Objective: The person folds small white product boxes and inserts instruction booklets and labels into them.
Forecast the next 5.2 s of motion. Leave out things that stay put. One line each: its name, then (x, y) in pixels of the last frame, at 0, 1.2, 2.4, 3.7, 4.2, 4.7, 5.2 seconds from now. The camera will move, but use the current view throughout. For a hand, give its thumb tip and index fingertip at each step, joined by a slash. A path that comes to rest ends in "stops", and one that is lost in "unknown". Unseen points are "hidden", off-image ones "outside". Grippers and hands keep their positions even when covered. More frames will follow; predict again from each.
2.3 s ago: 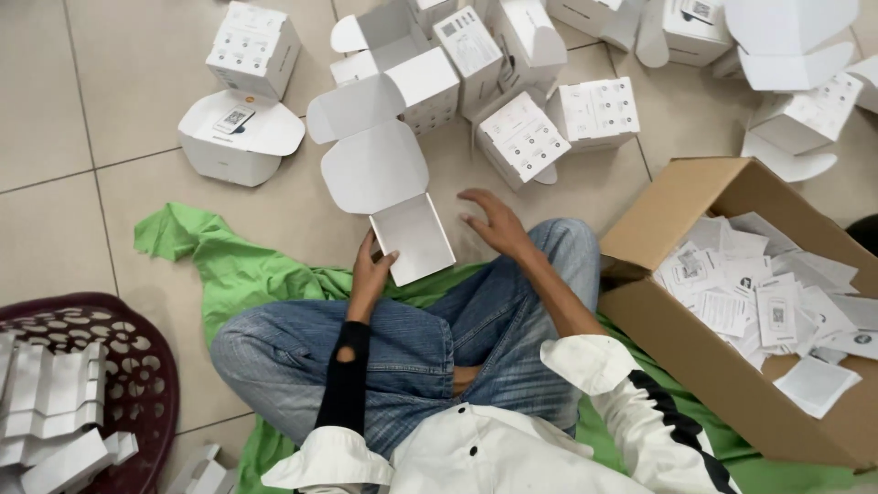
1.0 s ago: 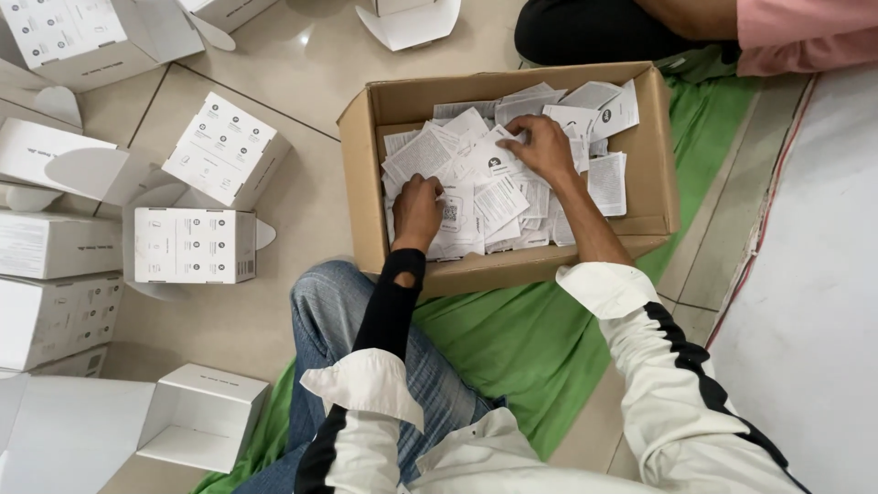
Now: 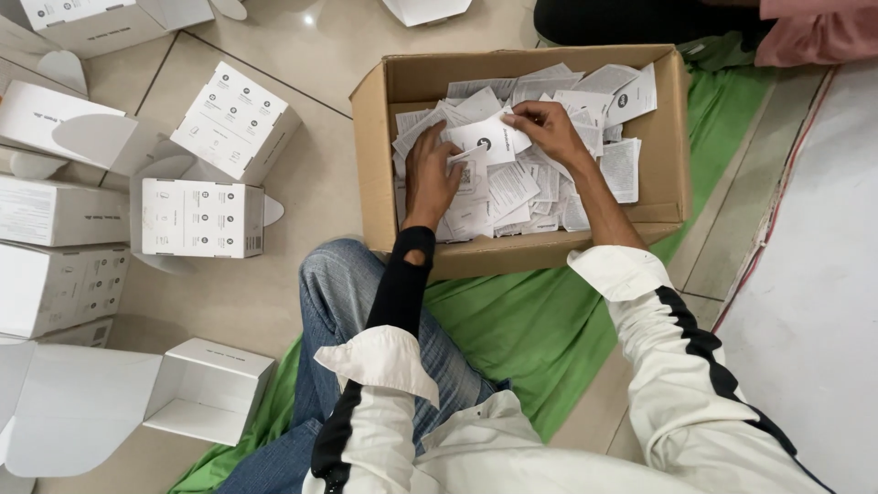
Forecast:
bunch of white instruction booklets and QR label: (484, 143) (465, 127) (353, 271) (226, 381) (226, 381) (226, 381) hidden
small folded white cardboard insert: hidden hidden hidden outside outside (176, 379) (210, 374)
left hand: (461, 165)/(458, 155) (465, 143)/(451, 132) (300, 319)/(318, 305) outside outside outside (130, 452)/(121, 450)
right hand: (509, 120)/(508, 120) (492, 140)/(492, 141) (333, 293)/(338, 269) outside outside (118, 449)/(85, 441) (141, 418)/(124, 423)

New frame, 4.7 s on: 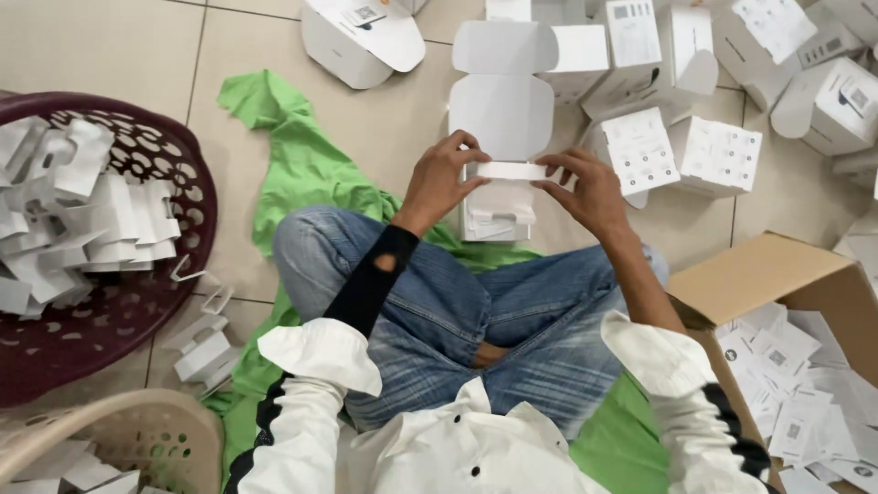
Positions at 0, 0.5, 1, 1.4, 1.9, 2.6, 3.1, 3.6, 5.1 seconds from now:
white product box with hinged lid: (498, 203) (498, 203) (498, 203) (498, 203) (498, 203) (498, 203) (498, 203) (498, 203) (517, 201)
small folded white cardboard insert: (505, 185) (479, 201) (491, 181) (491, 181) (491, 181) (491, 181) hidden hidden hidden
white cardboard cover insert with finger holes: (294, 436) (294, 436) (294, 436) (294, 436) (290, 450) (366, 347) (528, 175) (512, 168) hidden
left hand: (486, 185)/(487, 163) (467, 180)/(468, 174) (380, 256)/(371, 226) (185, 464)/(167, 450) (320, 446)/(282, 434) (290, 313)/(298, 279) (490, 198)/(487, 142) (482, 190)/(483, 141) (477, 143)/(494, 154)
right hand: (537, 185)/(540, 163) (509, 181)/(506, 171) (400, 212)/(391, 205) (199, 430)/(163, 425) (314, 434)/(265, 424) (433, 376)/(389, 288) (564, 196)/(561, 133) (541, 191)/(542, 135) (567, 154)/(535, 153)

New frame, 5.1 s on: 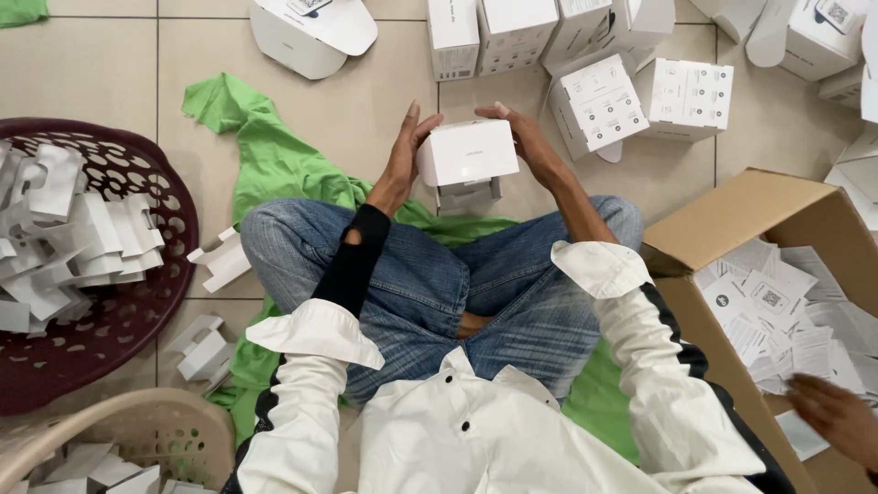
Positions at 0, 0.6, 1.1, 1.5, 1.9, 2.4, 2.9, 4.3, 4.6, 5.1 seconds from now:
white product box with hinged lid: (468, 165) (467, 180) (461, 135) (454, 150) (424, 121) (284, 123) outside stops
white product box with hinged lid: (313, 30) (313, 30) (313, 30) (313, 30) (313, 30) (313, 30) (313, 30) (474, 173) (472, 178) (461, 169)
left hand: (413, 109)/(440, 119) (454, 176)/(421, 138) (452, 190)/(439, 161) (434, 197)/(412, 139) (406, 181)/(388, 115) (260, 141)/(229, 105) (254, 77)/(193, 29) (456, 147)/(474, 127) (459, 207)/(440, 173) (568, 224)/(560, 174)
right hand: (502, 107)/(477, 112) (484, 168)/(501, 110) (480, 184)/(493, 142) (479, 202)/(487, 135) (438, 173)/(420, 131) (291, 140)/(269, 109) (254, 91)/(210, 46) (488, 215)/(512, 179) (496, 219)/(512, 187) (712, 257)/(737, 228)

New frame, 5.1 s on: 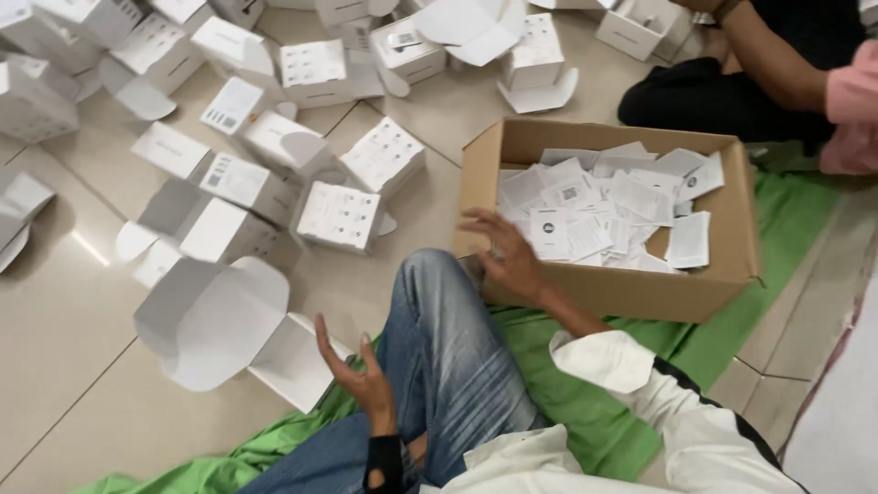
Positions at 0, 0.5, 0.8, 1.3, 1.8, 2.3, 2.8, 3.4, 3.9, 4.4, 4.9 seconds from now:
bunch of white instruction booklets and QR label: (549, 232) (545, 208) (562, 187) (559, 173) (524, 192) (521, 228) (405, 266) (308, 356) stops
left hand: (365, 337)/(319, 320) (540, 207)/(538, 167) (534, 215)/(525, 172) (562, 195)/(543, 150) (533, 193)/(512, 162) (520, 232)/(520, 227) (386, 284)/(393, 263) (252, 454)/(221, 446) (250, 464)/(230, 446) (441, 297)/(439, 275) (358, 374)/(356, 358)
right hand: (474, 252)/(462, 225) (544, 224)/(546, 202) (577, 188)/(587, 166) (579, 169)/(580, 158) (579, 204)/(574, 167) (568, 216)/(552, 199) (424, 273)/(411, 244) (309, 369)/(298, 356) (519, 205)/(515, 194) (540, 181)/(538, 169) (518, 213)/(517, 207)

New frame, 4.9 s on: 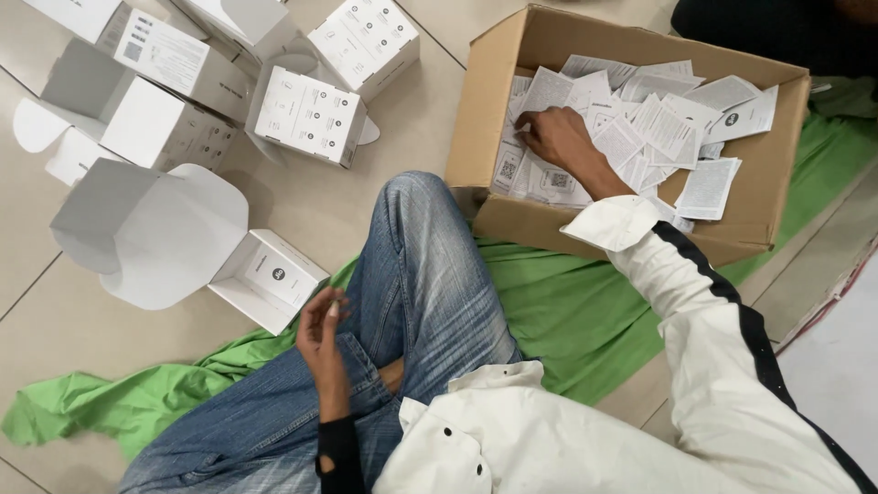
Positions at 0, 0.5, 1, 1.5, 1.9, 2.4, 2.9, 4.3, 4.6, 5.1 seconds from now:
small white label packet: hidden (579, 75) (237, 327) hidden hidden hidden hidden hidden hidden hidden
small folded white cardboard insert: outside outside outside outside outside outside outside (197, 337) (231, 287) (225, 291)
left hand: (334, 308)/(332, 290) (348, 322)/(345, 304) (252, 331)/(215, 321) outside outside outside outside (178, 361)/(148, 346) (199, 306)/(186, 293) (193, 306)/(176, 291)
right hand: (522, 136)/(520, 128) (582, 74)/(593, 77) (243, 336)/(226, 328) outside outside outside outside (200, 328)/(181, 312) (223, 269)/(206, 259) (225, 267)/(206, 255)

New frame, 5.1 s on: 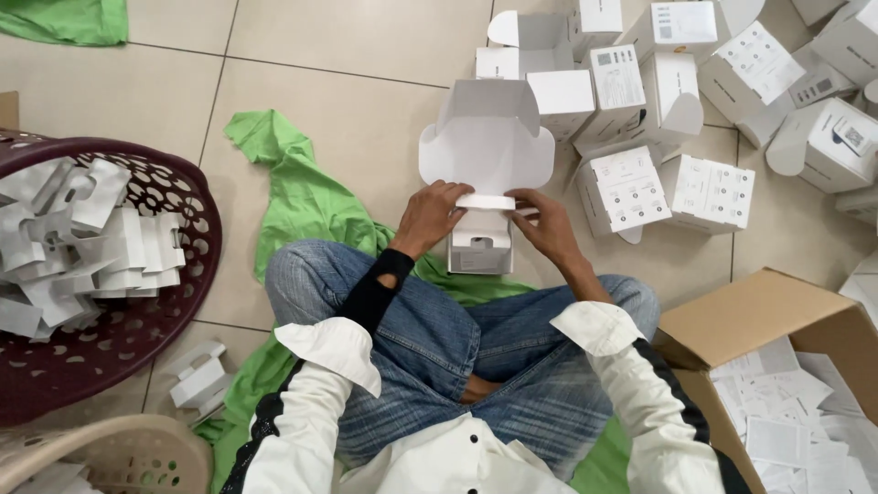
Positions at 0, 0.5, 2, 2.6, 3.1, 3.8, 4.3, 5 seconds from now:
small folded white cardboard insert: (483, 224) (474, 232) (446, 242) (446, 242) (446, 242) hidden hidden hidden
white cardboard cover insert with finger holes: hidden hidden outside outside (359, 348) (485, 227) (482, 209) (477, 235)
left hand: (465, 211)/(469, 192) (455, 217)/(457, 217) outside outside (307, 381)/(307, 338) (449, 244)/(451, 191) (454, 228)/(454, 180) (439, 175)/(442, 156)
right hand: (508, 214)/(508, 195) (495, 218)/(486, 212) outside (183, 490)/(170, 490) (411, 351)/(408, 340) (517, 253)/(523, 196) (516, 230)/(516, 175) (544, 183)/(538, 170)

